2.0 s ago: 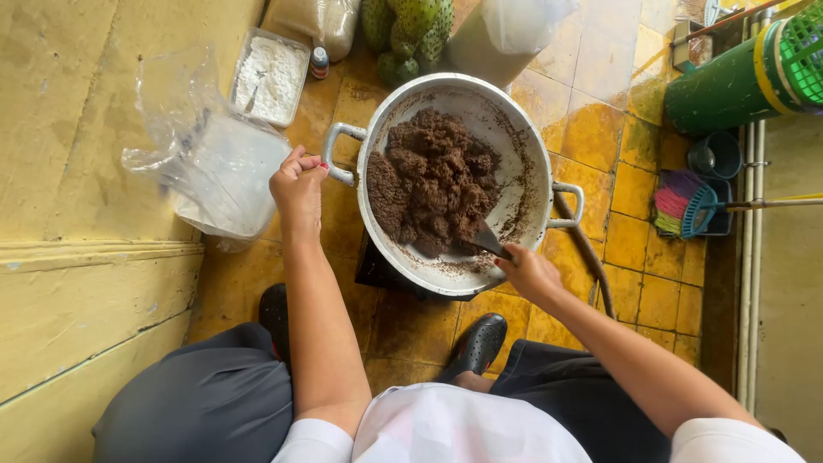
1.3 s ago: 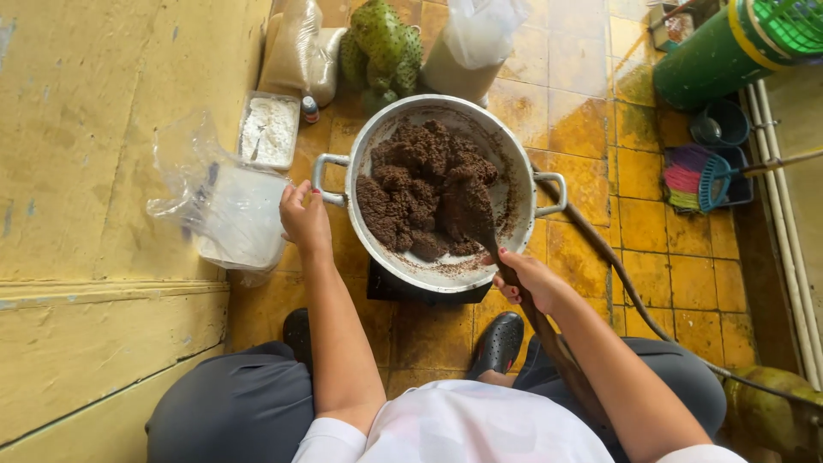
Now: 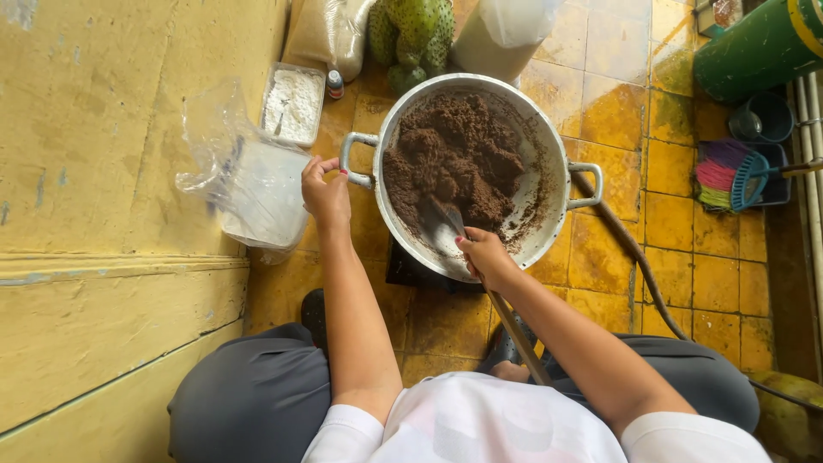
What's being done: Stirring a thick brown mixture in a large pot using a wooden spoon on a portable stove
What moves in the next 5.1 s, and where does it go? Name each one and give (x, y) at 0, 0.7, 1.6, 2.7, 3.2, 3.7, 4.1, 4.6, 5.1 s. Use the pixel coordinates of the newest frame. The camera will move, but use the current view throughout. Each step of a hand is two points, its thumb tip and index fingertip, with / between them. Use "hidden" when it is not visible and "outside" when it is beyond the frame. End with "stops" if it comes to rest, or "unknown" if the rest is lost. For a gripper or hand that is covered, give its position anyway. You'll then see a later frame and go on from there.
long wooden spoon: (491, 291) (548, 222) (606, 196) (589, 74) (553, 39) (508, 83) (605, 182) (703, 195) (636, 228)
right hand: (460, 239)/(465, 232) (535, 226)/(533, 213) (555, 171)/(543, 154) (521, 89)/(514, 80) (503, 91)/(500, 105) (467, 141)/(467, 159) (530, 200)/(526, 210) (615, 189)/(616, 185) (561, 201)/(554, 189)

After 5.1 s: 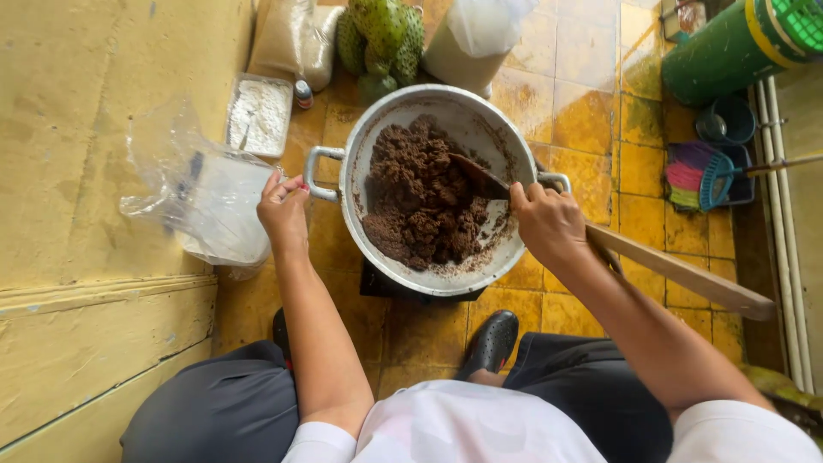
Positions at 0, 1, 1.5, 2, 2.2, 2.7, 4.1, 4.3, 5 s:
long wooden spoon: (599, 235) (527, 281) (474, 296) (524, 314) (543, 295) (653, 264) (529, 279) (506, 278) (472, 298)
right hand: (527, 209)/(519, 198) (511, 289)/(516, 274) (448, 240)/(439, 245) (506, 252)/(501, 262) (511, 245)/(515, 230) (570, 266)/(560, 256) (511, 226)/(510, 209) (482, 243)/(484, 230) (441, 278)/(436, 268)

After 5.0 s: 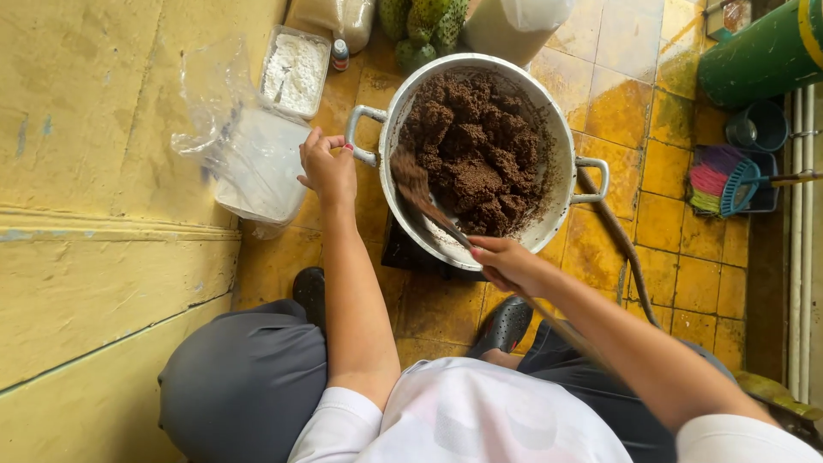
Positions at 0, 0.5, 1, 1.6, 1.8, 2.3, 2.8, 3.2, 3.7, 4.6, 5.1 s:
long wooden spoon: (502, 274) (489, 260) (538, 238) (625, 214) (637, 202) (610, 135) (609, 94) (640, 66) (640, 74) (649, 159) (632, 235)
right hand: (473, 252)/(466, 242) (483, 200)/(467, 198) (510, 228)/(507, 211) (571, 184)/(569, 166) (580, 179)/(564, 158) (552, 124)/(542, 120) (545, 97)/(530, 95) (572, 70)/(567, 67) (582, 90)/(559, 94) (567, 166)/(560, 152) (558, 205)/(564, 202)

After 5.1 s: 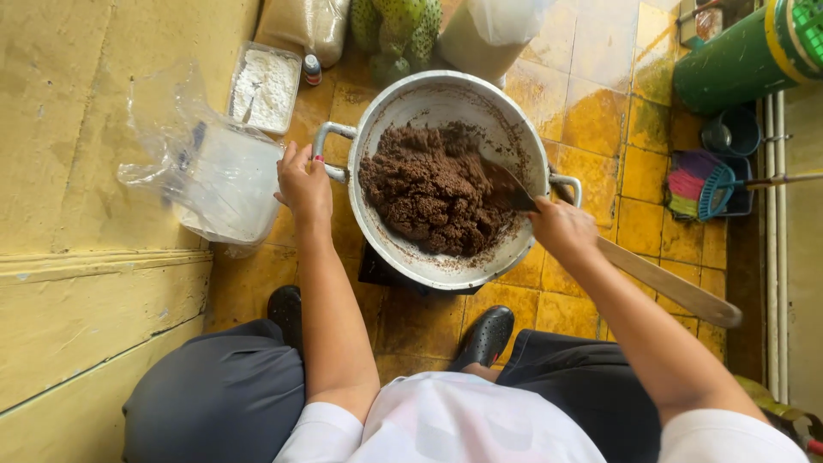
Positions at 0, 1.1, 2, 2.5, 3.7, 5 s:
long wooden spoon: (602, 246) (494, 256) (531, 293) (623, 283) (482, 286) (445, 280)
left hand: (318, 162)/(315, 148) (314, 160)/(313, 144) (319, 175)/(309, 155) (317, 179)/(312, 156) (315, 168)/(313, 153) (322, 171)/(321, 151)
right hand: (529, 217)/(535, 214) (473, 259)/(480, 253) (520, 230)/(507, 236) (530, 261)/(531, 252) (471, 225)/(451, 234) (415, 239)/(418, 237)

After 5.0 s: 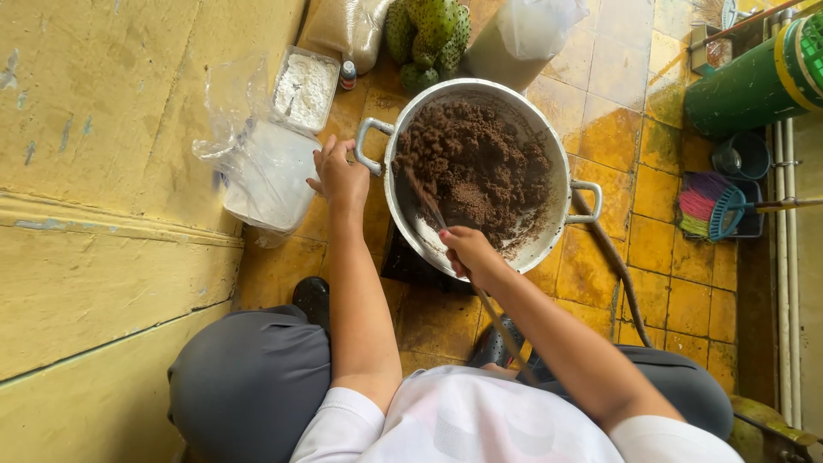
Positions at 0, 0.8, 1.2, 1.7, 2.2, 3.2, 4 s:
long wooden spoon: (469, 274) (495, 227) (690, 267) (652, 238) (631, 167) (572, 84) (606, 131)
right hand: (442, 232)/(444, 232) (478, 236)/(484, 227) (612, 244)/(622, 250) (588, 197)/(590, 188) (571, 167)/(554, 156) (511, 102)/(493, 104) (563, 152)/(551, 155)

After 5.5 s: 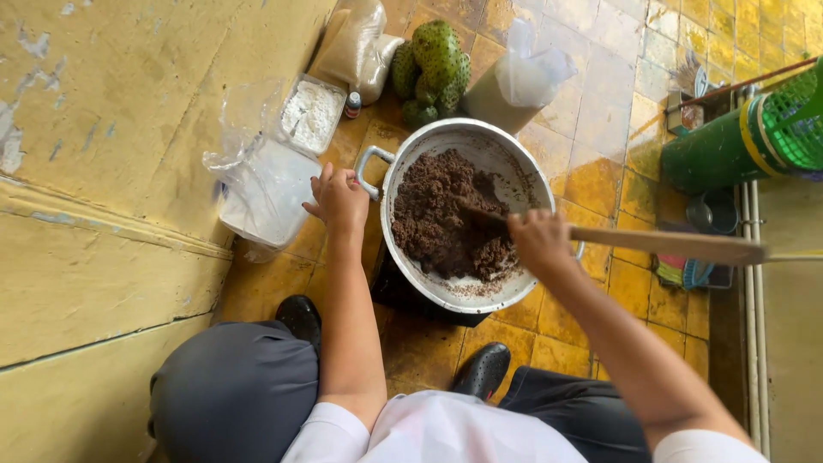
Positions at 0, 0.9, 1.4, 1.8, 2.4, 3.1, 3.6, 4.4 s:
long wooden spoon: (598, 235) (523, 331) (506, 313) (546, 327) (635, 313) (469, 321) (497, 310) (662, 311)
right hand: (526, 238)/(517, 228) (480, 280)/(487, 279) (492, 254)/(475, 260) (536, 265)/(524, 274) (558, 291)/(558, 282) (449, 263)/(448, 265) (491, 256)/(470, 260) (570, 288)/(572, 279)

